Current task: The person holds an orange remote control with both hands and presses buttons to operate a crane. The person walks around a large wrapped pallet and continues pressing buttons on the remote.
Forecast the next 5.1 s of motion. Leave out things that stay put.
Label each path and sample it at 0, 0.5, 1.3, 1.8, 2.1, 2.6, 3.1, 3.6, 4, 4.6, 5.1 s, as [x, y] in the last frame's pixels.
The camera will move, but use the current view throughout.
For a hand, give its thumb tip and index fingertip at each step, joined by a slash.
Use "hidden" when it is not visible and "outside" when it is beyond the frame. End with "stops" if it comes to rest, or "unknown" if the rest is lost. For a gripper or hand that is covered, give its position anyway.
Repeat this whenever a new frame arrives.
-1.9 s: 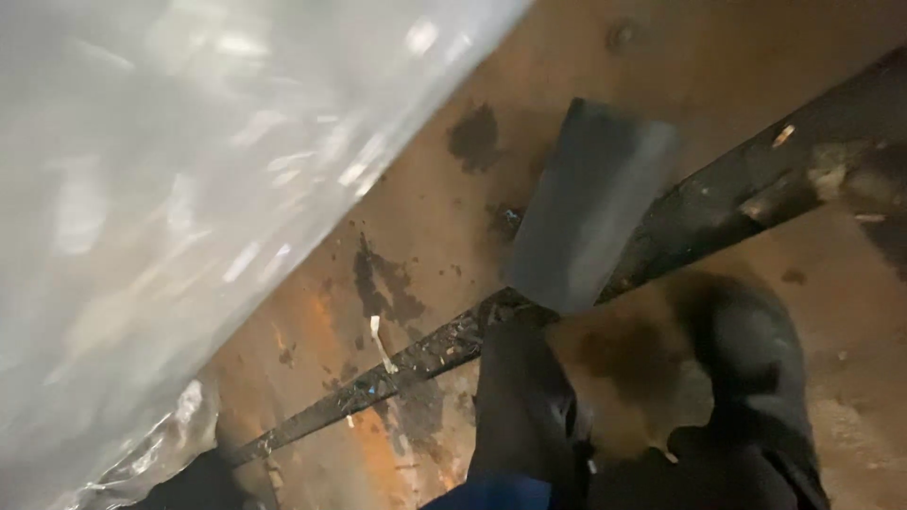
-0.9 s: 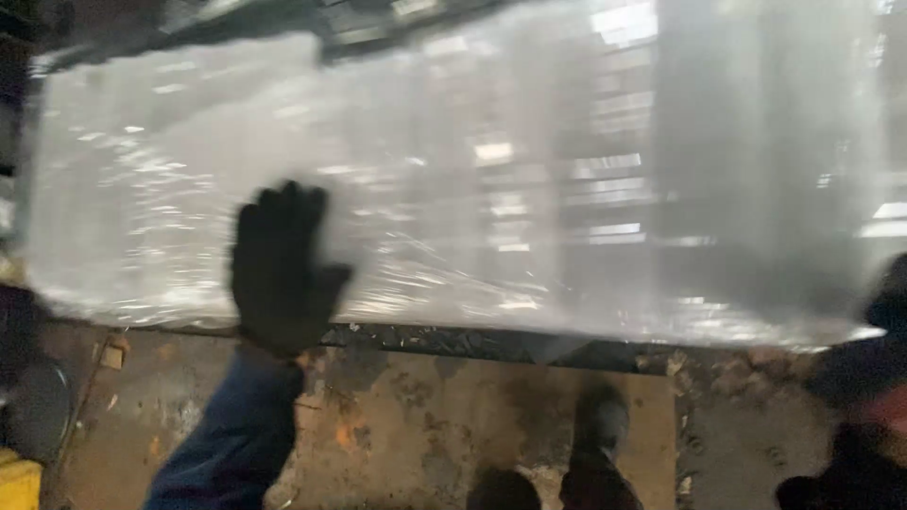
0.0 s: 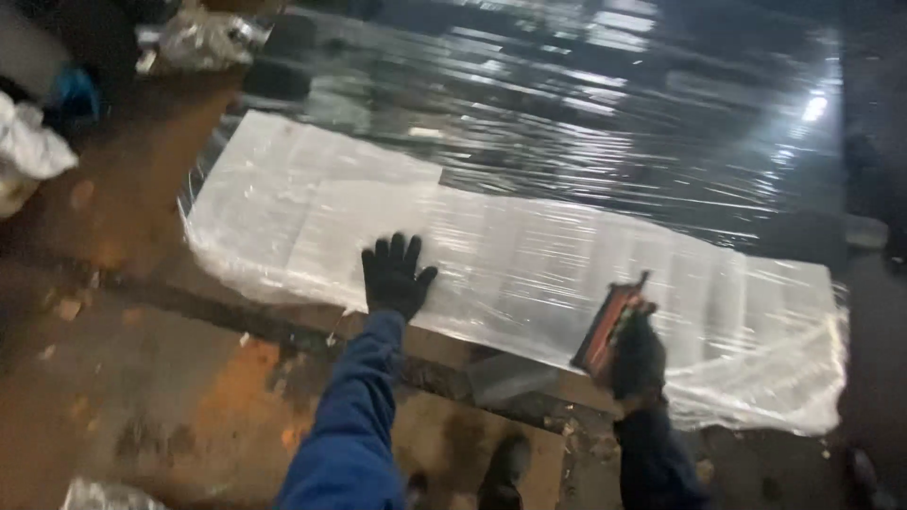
orange crane remote control: [609, 331] [473, 411] [417, 438] [422, 429] [387, 449] [387, 419] [308, 422] [340, 419] [277, 285] [297, 242] [270, 255]
left hand: [439, 276]/[421, 242] [431, 422]/[446, 396] [430, 484]/[427, 438] [414, 426]/[426, 401] [384, 443]/[393, 425] [358, 400]/[376, 395] [268, 409]/[295, 399] [337, 411]/[351, 409] [273, 265]/[292, 248] [295, 228]/[313, 223] [271, 232]/[297, 232]
right hand: [647, 309]/[618, 321] [486, 389]/[486, 374] [427, 422]/[424, 395] [425, 418]/[429, 370] [363, 481]/[384, 401] [401, 470]/[402, 402] [458, 431]/[457, 396] [399, 403]/[411, 339] [269, 314]/[259, 239] [317, 237]/[325, 219] [289, 248]/[305, 226]

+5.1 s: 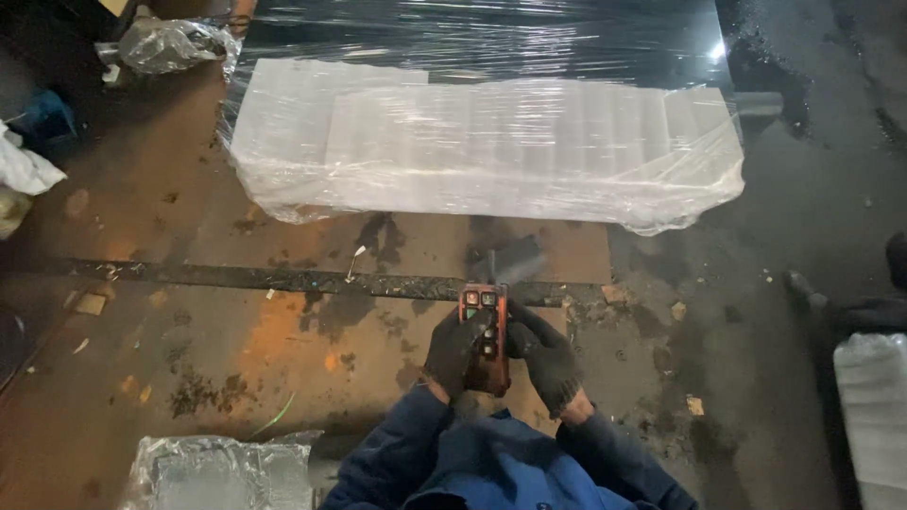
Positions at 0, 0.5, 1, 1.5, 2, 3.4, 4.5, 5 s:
orange crane remote control: [485, 337] [490, 353] [533, 368] [474, 420] [618, 475] outside outside outside
left hand: [481, 315]/[492, 310] [496, 360]/[499, 339] [531, 390]/[516, 343] [477, 432]/[482, 413] [620, 478]/[619, 466] outside outside outside
right hand: [517, 329]/[510, 304] [525, 338]/[513, 320] [573, 376]/[575, 371] [616, 485]/[604, 450] outside outside outside unknown

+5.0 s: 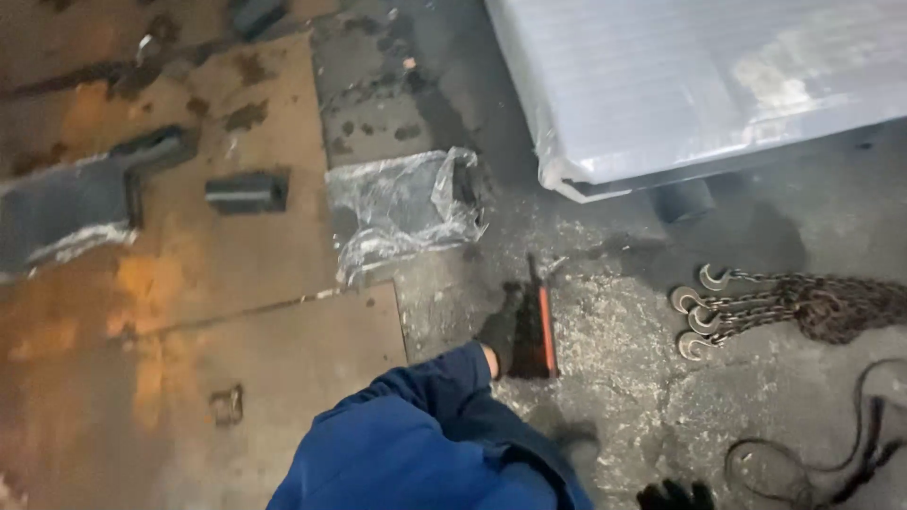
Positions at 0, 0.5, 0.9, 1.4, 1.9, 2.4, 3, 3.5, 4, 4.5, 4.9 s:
orange crane remote control: [531, 331] [562, 348] [582, 334] [666, 287] [674, 326] [698, 374] [725, 361] [732, 367] [732, 369] [726, 370] [709, 368]
left hand: [519, 289]/[540, 308] [527, 314]/[557, 319] [552, 305]/[577, 315] [649, 255]/[659, 261] [643, 305]/[655, 304] [666, 352]/[676, 350] [699, 330]/[710, 336] [704, 336]/[716, 335] [699, 338]/[710, 338] [698, 340]/[707, 333] [680, 342]/[694, 343]

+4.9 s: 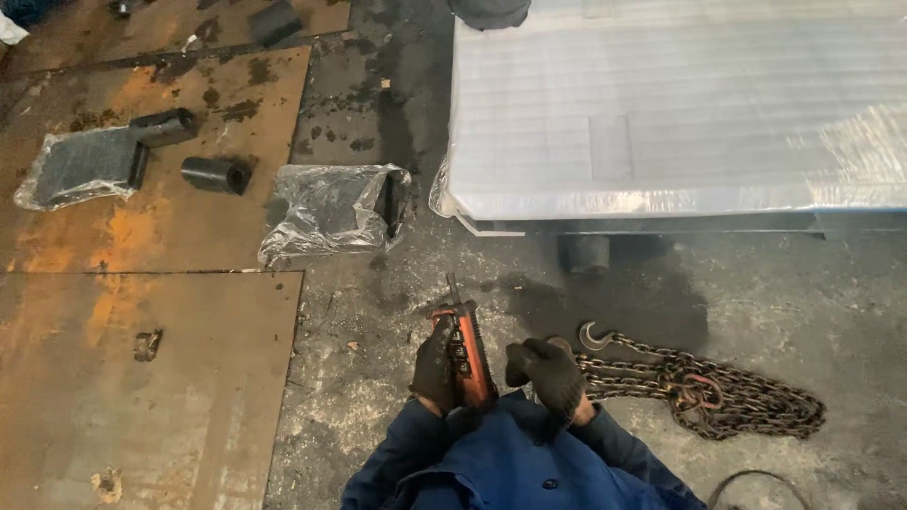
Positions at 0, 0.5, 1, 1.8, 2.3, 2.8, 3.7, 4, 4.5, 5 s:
orange crane remote control: [465, 356] [456, 353] [461, 348] [476, 347] [485, 384] [456, 448] [437, 500] [435, 501] [434, 476] [440, 472]
left hand: [443, 323]/[464, 331] [432, 323]/[452, 321] [439, 320]/[459, 320] [449, 325]/[466, 321] [454, 353]/[467, 337] [422, 422]/[437, 396] [402, 473]/[422, 439] [404, 469]/[424, 444] [405, 452]/[419, 432] [412, 453]/[424, 435]
right hand: [512, 351]/[512, 370] [528, 359]/[521, 343] [506, 344]/[495, 330] [518, 349]/[512, 313] [514, 387]/[498, 354] [492, 457]/[473, 425] [472, 500]/[453, 474] [471, 505]/[454, 476] [465, 505]/[451, 459] [472, 506]/[460, 449]

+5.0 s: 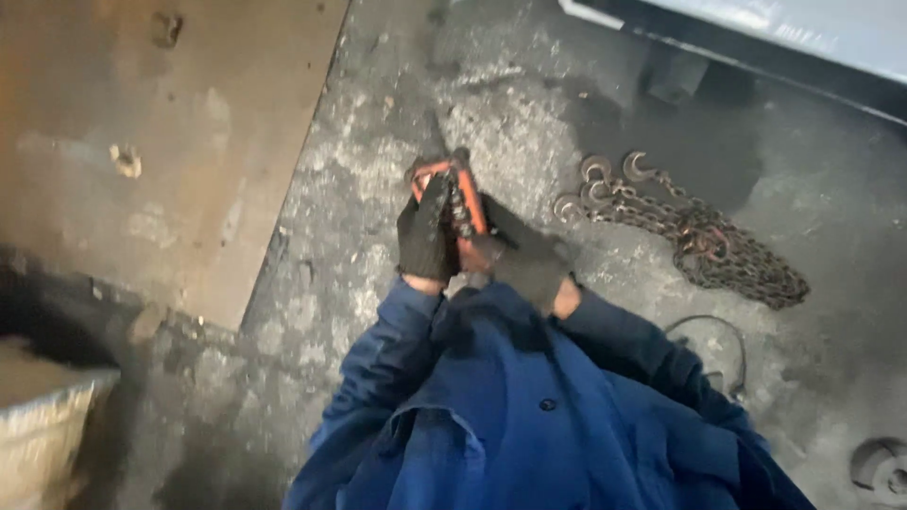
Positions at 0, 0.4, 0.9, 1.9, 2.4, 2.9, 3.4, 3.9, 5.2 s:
orange crane remote control: [458, 213] [459, 198] [457, 205] [455, 183] [450, 187] [453, 203] [469, 207] [484, 172] [469, 168]
left hand: [436, 185]/[451, 178] [437, 208]/[435, 180] [452, 227]/[449, 194] unknown
right hand: [481, 247]/[485, 199] [497, 216]/[493, 180] [489, 226]/[490, 185] [492, 203]/[486, 176] [489, 206]/[489, 178] [487, 224]/[482, 196] [495, 215]/[490, 172] [505, 199]/[511, 140] [495, 188]/[498, 134]

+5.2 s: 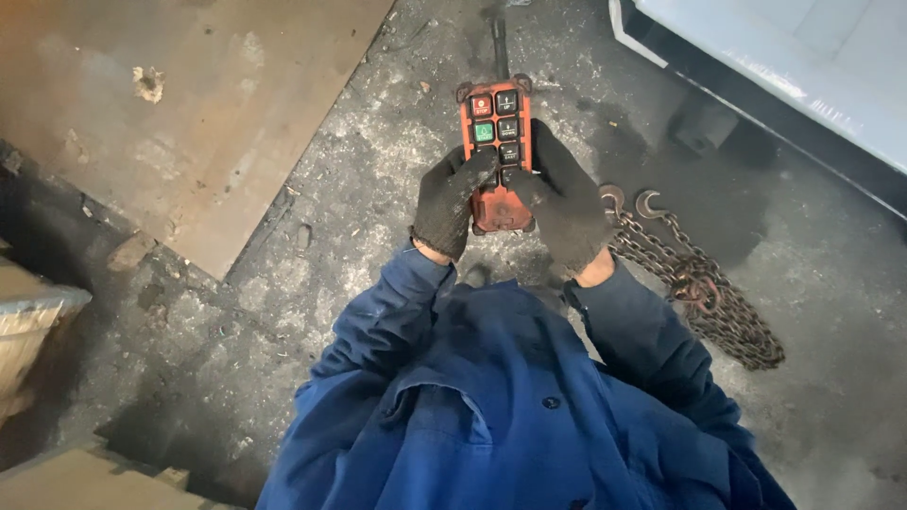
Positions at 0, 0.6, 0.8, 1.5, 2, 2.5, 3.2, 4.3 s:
orange crane remote control: [497, 156] [496, 154] [495, 155] [500, 172] [513, 202] [504, 216] [515, 230] [453, 155]
left hand: [481, 162]/[491, 152] [478, 157]/[491, 149] [478, 157]/[490, 150] [489, 170]/[495, 169] [505, 194]/[517, 190] [494, 207]/[512, 203] [502, 223]/[516, 217] [450, 163]/[445, 167]
right hand: [519, 177]/[531, 127] [524, 178]/[537, 132] [526, 179]/[538, 134] [517, 195]/[534, 147] [533, 225]/[556, 185] [526, 238]/[550, 201] [537, 251]/[559, 215] [474, 144]/[456, 130]

